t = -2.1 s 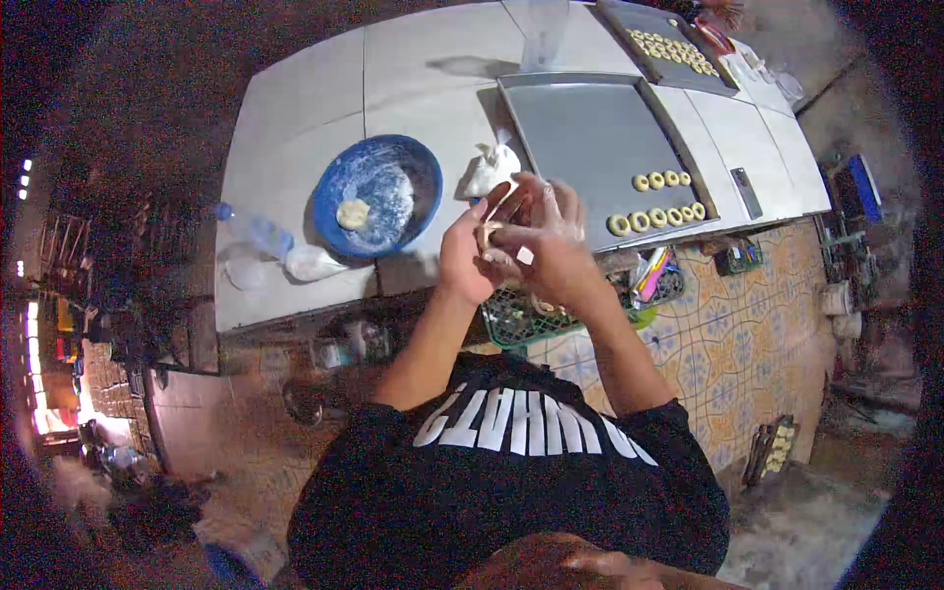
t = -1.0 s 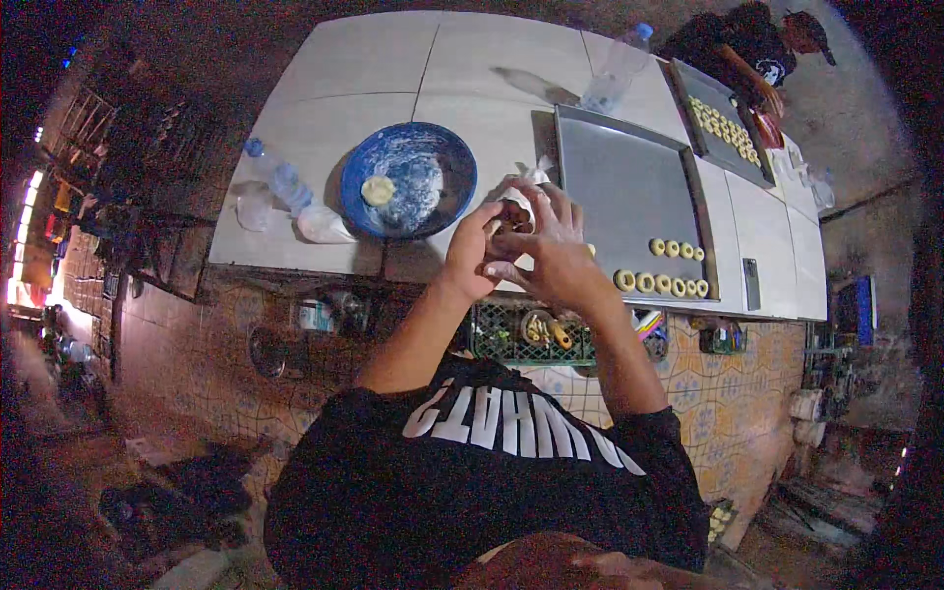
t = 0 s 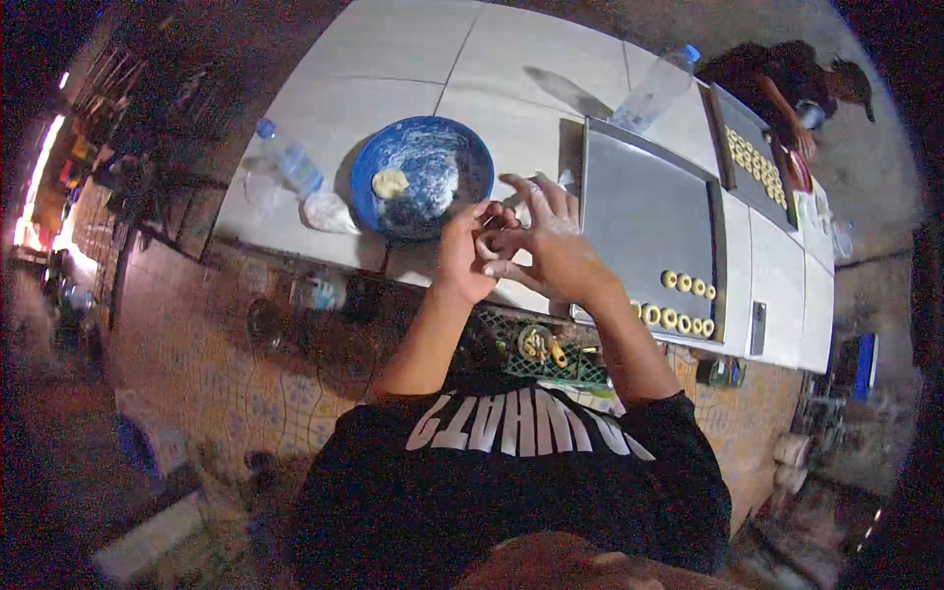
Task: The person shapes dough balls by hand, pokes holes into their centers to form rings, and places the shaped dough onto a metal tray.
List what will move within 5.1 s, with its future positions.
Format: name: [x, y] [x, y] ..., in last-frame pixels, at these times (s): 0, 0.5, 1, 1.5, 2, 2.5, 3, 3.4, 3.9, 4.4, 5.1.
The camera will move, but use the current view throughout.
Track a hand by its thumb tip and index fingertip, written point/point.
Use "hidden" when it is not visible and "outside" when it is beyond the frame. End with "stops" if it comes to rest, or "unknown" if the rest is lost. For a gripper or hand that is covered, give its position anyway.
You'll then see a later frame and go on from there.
pale dough ring: [488, 243] [537, 286] [537, 318] [558, 314] [603, 311] [605, 293] [601, 289] [602, 298] stops
left hand: [480, 201]/[497, 210] [517, 245]/[535, 246] [502, 278]/[539, 261] [542, 300]/[556, 289] [593, 316]/[595, 297] [588, 296]/[586, 283] [581, 302]/[581, 291] [583, 300]/[586, 290] [588, 298]/[589, 291] [592, 293]/[593, 284] [583, 286]/[586, 280]
right hand: [488, 277]/[499, 246] [546, 323]/[544, 286] [557, 337]/[553, 311] [562, 326]/[555, 316] [599, 329]/[600, 294] [604, 308]/[606, 282] [605, 304]/[603, 275] [612, 302]/[605, 279] [604, 294]/[602, 283] [598, 288]/[599, 281] [599, 296]/[593, 283]

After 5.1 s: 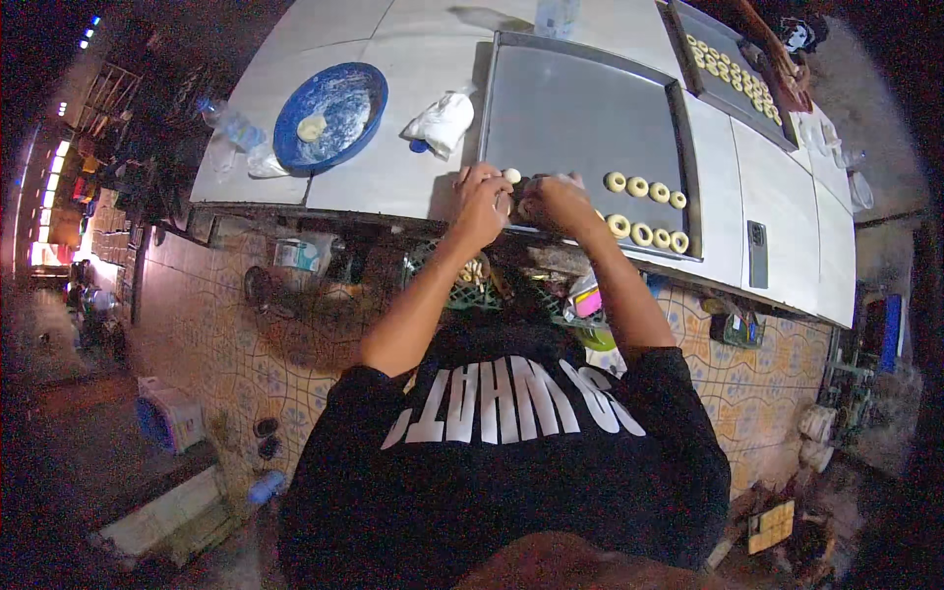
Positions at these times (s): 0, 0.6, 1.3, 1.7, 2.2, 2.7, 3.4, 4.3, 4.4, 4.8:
left hand: [504, 197]/[507, 190] [501, 195]/[503, 189] [524, 208]/[523, 200] [499, 195]/[503, 187] [503, 195]/[504, 191] [501, 197]/[503, 192] [501, 197]/[505, 193] [504, 201]/[505, 192] [507, 206]/[509, 194] [517, 219]/[520, 202]

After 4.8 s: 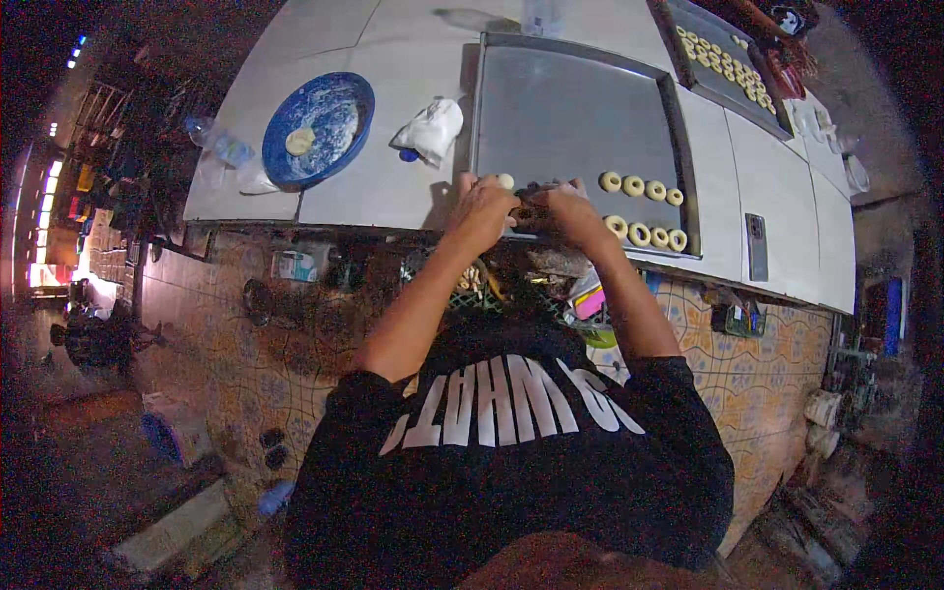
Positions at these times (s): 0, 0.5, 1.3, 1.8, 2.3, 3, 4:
left hand: [512, 224]/[515, 207] [510, 223]/[515, 204] [491, 208]/[495, 196] stops

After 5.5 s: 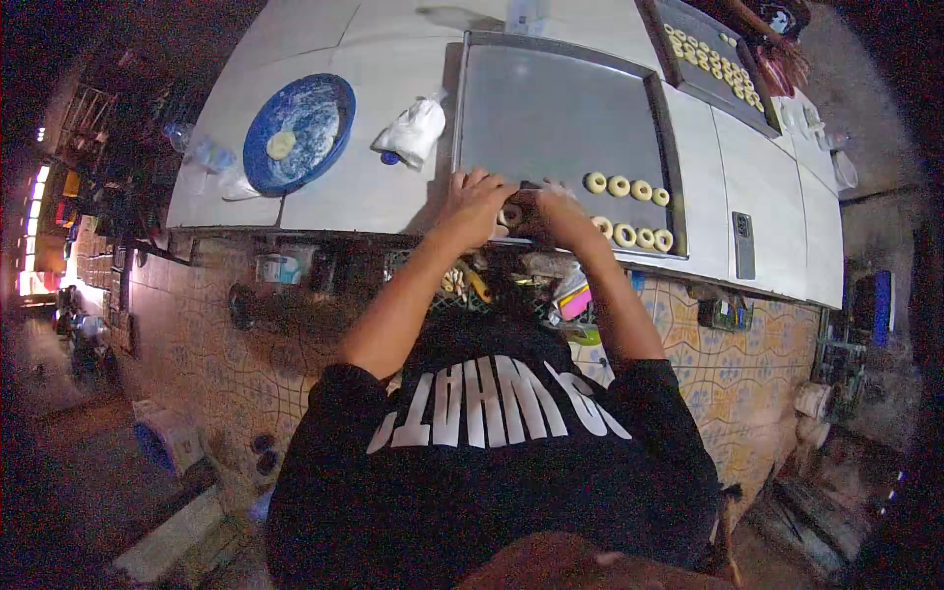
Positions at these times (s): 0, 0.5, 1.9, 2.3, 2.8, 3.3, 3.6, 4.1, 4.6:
left hand: [504, 227]/[512, 189] [503, 223]/[519, 184] [484, 207]/[489, 180] [482, 206]/[489, 183] [483, 207]/[489, 182] [490, 215]/[496, 201] [488, 213]/[493, 201] [498, 222]/[498, 200] [494, 225]/[494, 207]

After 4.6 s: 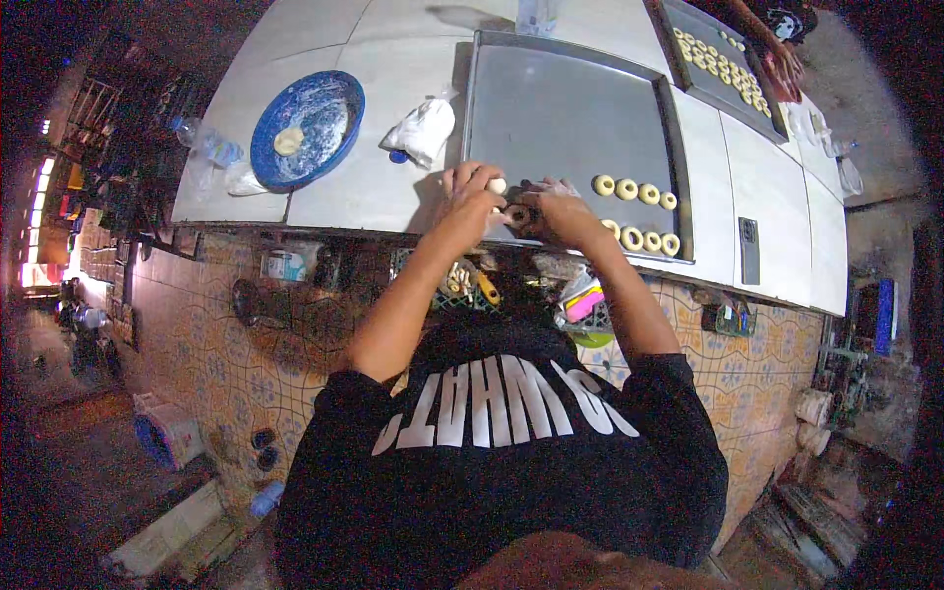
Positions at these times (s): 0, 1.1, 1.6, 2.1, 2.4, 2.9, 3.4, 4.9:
left hand: [502, 226]/[502, 207] [486, 204]/[490, 185] [486, 201]/[490, 186] [488, 201]/[491, 185] [493, 206]/[497, 191] [506, 223]/[505, 208] [508, 223]/[508, 210] [490, 205]/[495, 197]
right hand: [518, 223]/[521, 207] [525, 222]/[521, 207] [517, 217]/[520, 203] [527, 218]/[524, 199] [535, 212]/[529, 193] [525, 203]/[523, 192] [533, 214]/[521, 200] [524, 230]/[515, 200]

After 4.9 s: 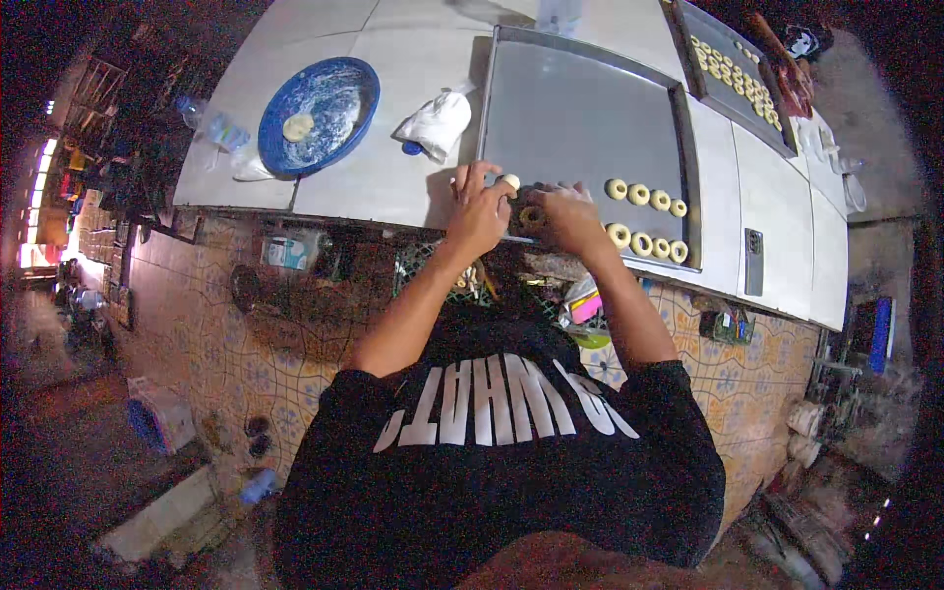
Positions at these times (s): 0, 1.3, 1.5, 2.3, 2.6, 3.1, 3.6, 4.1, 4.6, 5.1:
left hand: [503, 202]/[509, 195] [504, 200]/[508, 195] [504, 200]/[508, 195] [505, 203]/[508, 199] [505, 202]/[508, 199] [503, 202]/[507, 198] [501, 200]/[504, 195] [502, 199]/[506, 195] [503, 202]/[507, 194] [511, 192]/[515, 171]
right hand: [536, 230]/[529, 199] [541, 229]/[528, 203] [540, 229]/[528, 206] [535, 227]/[540, 208] [540, 225]/[541, 211] [536, 228]/[530, 212] [533, 236]/[531, 216] [532, 225]/[531, 205] [537, 228]/[535, 206] [573, 227]/[573, 204]

